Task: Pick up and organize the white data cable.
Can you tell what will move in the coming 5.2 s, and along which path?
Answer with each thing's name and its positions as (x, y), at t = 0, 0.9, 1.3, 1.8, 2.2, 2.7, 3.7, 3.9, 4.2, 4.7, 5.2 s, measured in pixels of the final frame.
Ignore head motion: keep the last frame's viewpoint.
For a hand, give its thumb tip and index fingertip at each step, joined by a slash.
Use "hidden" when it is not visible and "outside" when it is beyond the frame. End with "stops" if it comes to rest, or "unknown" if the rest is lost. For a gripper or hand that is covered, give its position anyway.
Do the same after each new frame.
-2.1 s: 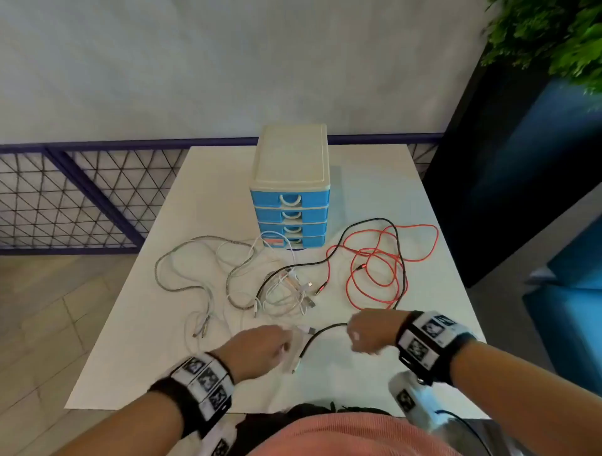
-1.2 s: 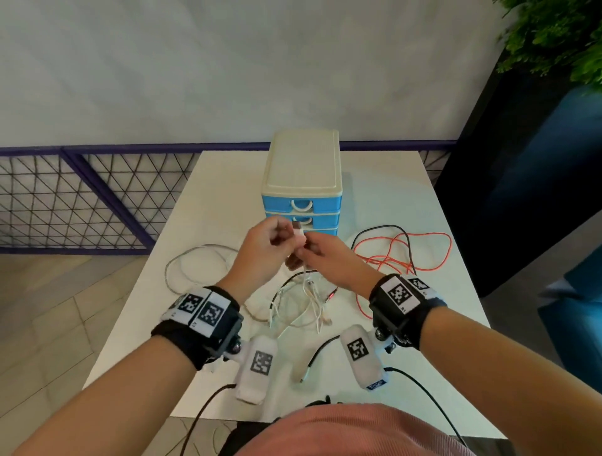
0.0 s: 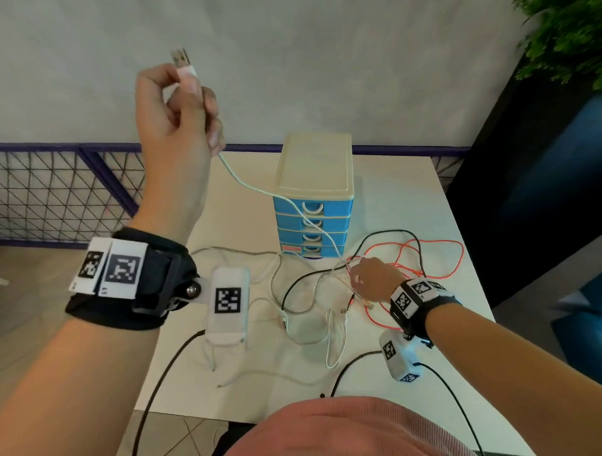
white data cables: (315, 230) (310, 219) (315, 228) (310, 232) (282, 221) (286, 220) (276, 247) (290, 239) (302, 242) (325, 242) (300, 222)
left hand: (189, 76)/(193, 80) (266, 130)/(268, 132) (297, 181)/(297, 188) (288, 176)/(298, 181) (257, 149)/(266, 156) (220, 105)/(231, 111) (266, 163)/(277, 173) (290, 164)/(286, 177) (300, 161)/(303, 200) (289, 273)/(283, 279) (245, 233)/(234, 256)
right hand: (357, 281)/(355, 284) (326, 249)/(333, 249) (306, 176)/(303, 172) (308, 222)/(291, 192) (270, 228)/(279, 228) (314, 247)/(320, 255) (329, 235)/(299, 235) (294, 158)/(277, 184) (298, 155)/(273, 181) (387, 131)/(373, 159) (374, 154)/(369, 182)

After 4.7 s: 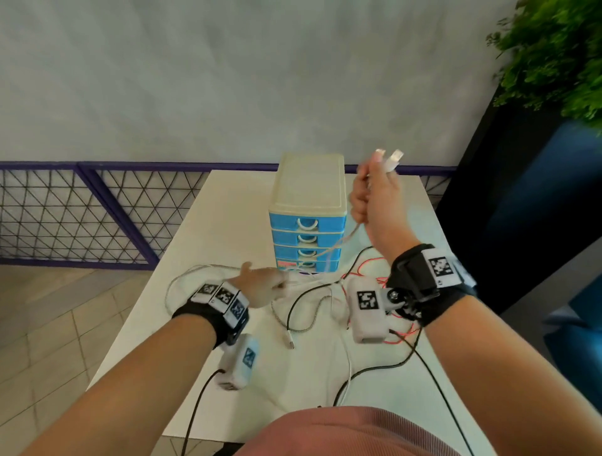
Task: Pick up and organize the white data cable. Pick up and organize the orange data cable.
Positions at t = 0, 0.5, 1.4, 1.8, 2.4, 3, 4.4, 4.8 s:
white data cables: (320, 256) (296, 237) (271, 185) (295, 256) (303, 245) (298, 248) (305, 229) (311, 237)
gray braided data cable: (235, 273) (235, 273) (235, 273) (235, 273) (235, 273) (235, 273) (288, 260) (307, 251)
left hand: (285, 287)/(279, 293) (242, 248)/(231, 271) (228, 164)/(236, 150) (250, 283)/(254, 252) (328, 310)/(323, 318) (323, 322)/(326, 321) (340, 256)/(334, 250) (278, 265)/(276, 270)
right hand: (376, 152)/(364, 178) (364, 173)/(361, 199) (351, 182)/(346, 207) (342, 213)/(336, 225) (357, 216)/(351, 227) (350, 223)/(342, 234) (344, 178)/(330, 188) (379, 165)/(368, 182)

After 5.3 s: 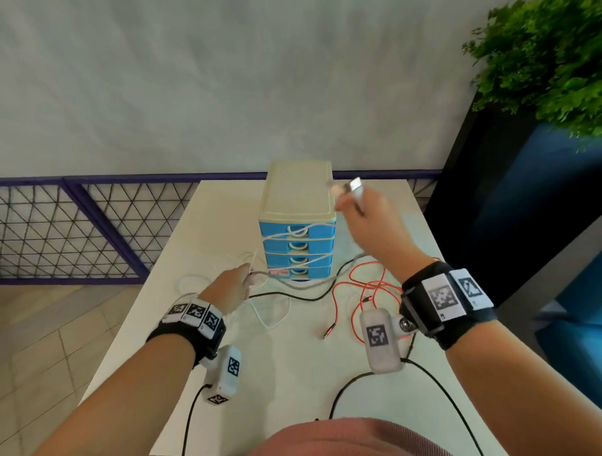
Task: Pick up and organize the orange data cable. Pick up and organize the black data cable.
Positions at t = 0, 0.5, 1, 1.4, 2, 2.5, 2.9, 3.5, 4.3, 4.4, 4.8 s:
white data cables: (292, 240) (287, 278) (286, 262) (279, 234) (274, 223) (270, 223) (299, 284) (301, 245) (302, 245) (314, 243) (301, 264)
orange data cable: (367, 291) (367, 291) (367, 291) (367, 291) (367, 291) (367, 291) (367, 291) (367, 291) (368, 277) (366, 271) (363, 282)
gray braided data cable: (292, 282) (292, 279) (283, 258) (273, 237) (270, 221) (262, 221) (278, 302) (300, 290) (312, 314) (315, 318) (309, 334)
left hand: (253, 275)/(250, 283) (297, 266)/(287, 274) (284, 270)/(289, 252) (251, 270)/(253, 276) (237, 280)/(233, 285) (213, 253)/(205, 256) (233, 285)/(226, 255) (340, 343)/(344, 345) (326, 300)/(330, 300) (327, 276)/(333, 278) (311, 212)/(324, 187)
right hand: (342, 194)/(341, 207) (302, 264)/(306, 259) (318, 231)/(321, 242) (322, 191)/(332, 210) (352, 154)/(350, 176) (340, 162)/(340, 183) (324, 228)/(324, 217) (355, 168)/(343, 172) (341, 198)/(335, 210) (335, 211)/(331, 223) (324, 215)/(311, 229)

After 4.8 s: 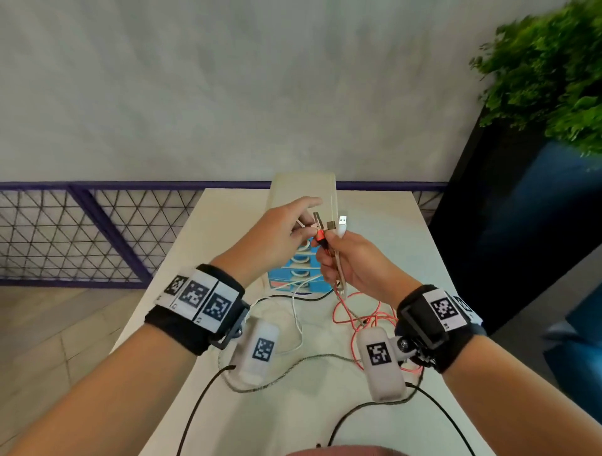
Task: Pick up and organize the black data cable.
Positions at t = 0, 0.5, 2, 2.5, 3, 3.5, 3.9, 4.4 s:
white data cables: (301, 282) (295, 309) (311, 293) (313, 294) (297, 314) (302, 319) (298, 312) (297, 313)
orange data cable: (362, 315) (352, 320) (328, 340) (331, 330) (310, 353) (313, 351) (306, 344) (305, 350)
black data cable: (329, 293) (329, 293) (329, 293) (357, 281) (327, 318) (351, 325) (345, 325) (344, 321)
gray braided data cable: (306, 359) (313, 366) (264, 366) (278, 347) (303, 393) (294, 398) (293, 399) (271, 395)
left hand: (313, 229)/(326, 203) (323, 221)/(342, 241) (318, 413)/(342, 429) (331, 370)/(333, 371) (314, 255)/(314, 261) (238, 313)/(237, 313) (217, 346)/(210, 347) (253, 239)/(252, 259)
right hand: (325, 232)/(312, 246) (326, 217)/(320, 226) (360, 214)/(351, 223) (356, 225)/(350, 235) (322, 229)/(304, 236) (327, 240)/(322, 251) (317, 242)/(312, 254) (317, 238)/(313, 248)

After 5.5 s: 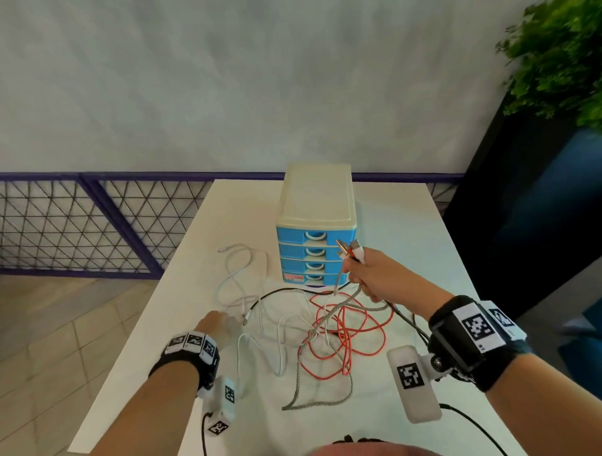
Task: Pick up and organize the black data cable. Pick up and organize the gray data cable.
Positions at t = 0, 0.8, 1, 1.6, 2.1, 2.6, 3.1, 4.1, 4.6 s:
white data cables: (301, 315) (314, 314) (321, 320) (325, 295) (322, 306) (329, 312) (331, 292) (344, 290) (337, 285)
orange data cable: (343, 331) (335, 343) (335, 343) (341, 342) (335, 343) (338, 341) (334, 342) (312, 327) (310, 332)
black data cable: (381, 306) (372, 316) (377, 317) (353, 315) (352, 314) (345, 322) (330, 317) (351, 306) (340, 310)
gray braided data cable: (318, 390) (309, 406) (312, 410) (332, 409) (327, 413) (341, 396) (346, 402) (315, 310) (309, 305)
left hand: (231, 332)/(224, 328) (267, 176)/(281, 171) (307, 191)/(321, 191) (326, 229)/(319, 230) (323, 227)/(331, 222) (353, 255)/(352, 276) (356, 241)/(351, 284) (331, 268)/(325, 280) (330, 272)/(323, 276)
right hand: (343, 256)/(343, 270) (319, 274)/(316, 278) (323, 264)/(322, 271) (332, 232)/(317, 244) (319, 238)/(314, 246) (341, 210)/(328, 223) (365, 180)/(356, 197) (337, 230)/(343, 251) (323, 241)/(315, 270)

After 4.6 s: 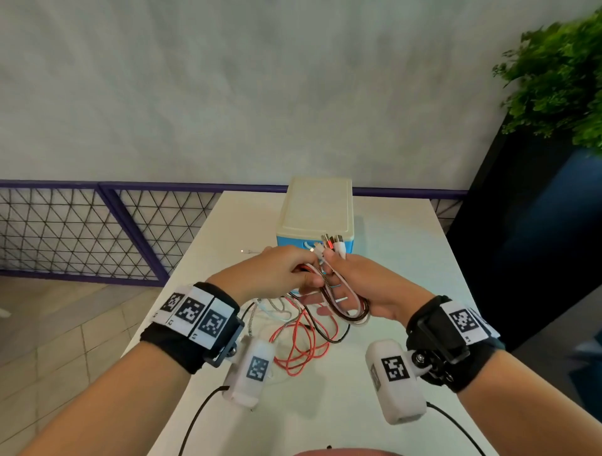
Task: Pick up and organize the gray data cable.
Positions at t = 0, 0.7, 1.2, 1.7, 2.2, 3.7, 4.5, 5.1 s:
white data cables: (329, 291) (328, 303) (323, 301) (312, 275) (335, 265) (333, 271) (351, 259) (355, 276)
orange data cable: (301, 337) (305, 341) (302, 351) (297, 360) (296, 351) (284, 327) (298, 328) (310, 337)
black data cable: (329, 315) (333, 326) (328, 336) (324, 336) (329, 323) (328, 271) (337, 278) (341, 275)
gray braided data cable: (301, 310) (305, 317) (294, 330) (285, 344) (306, 352) (313, 289) (312, 325) (324, 343)
left hand: (323, 279)/(317, 283) (331, 289)/(324, 259) (319, 264)/(302, 291) (307, 269)/(300, 305) (331, 280)/(319, 293) (285, 336)/(282, 335) (359, 259)/(344, 285) (338, 293)/(331, 315)
right hand: (316, 248)/(309, 277) (321, 268)/(319, 296) (317, 274)/(307, 293) (343, 259)/(341, 275) (348, 257)/(341, 267) (395, 174)/(384, 188) (362, 197)/(352, 211) (408, 190)/(396, 202)

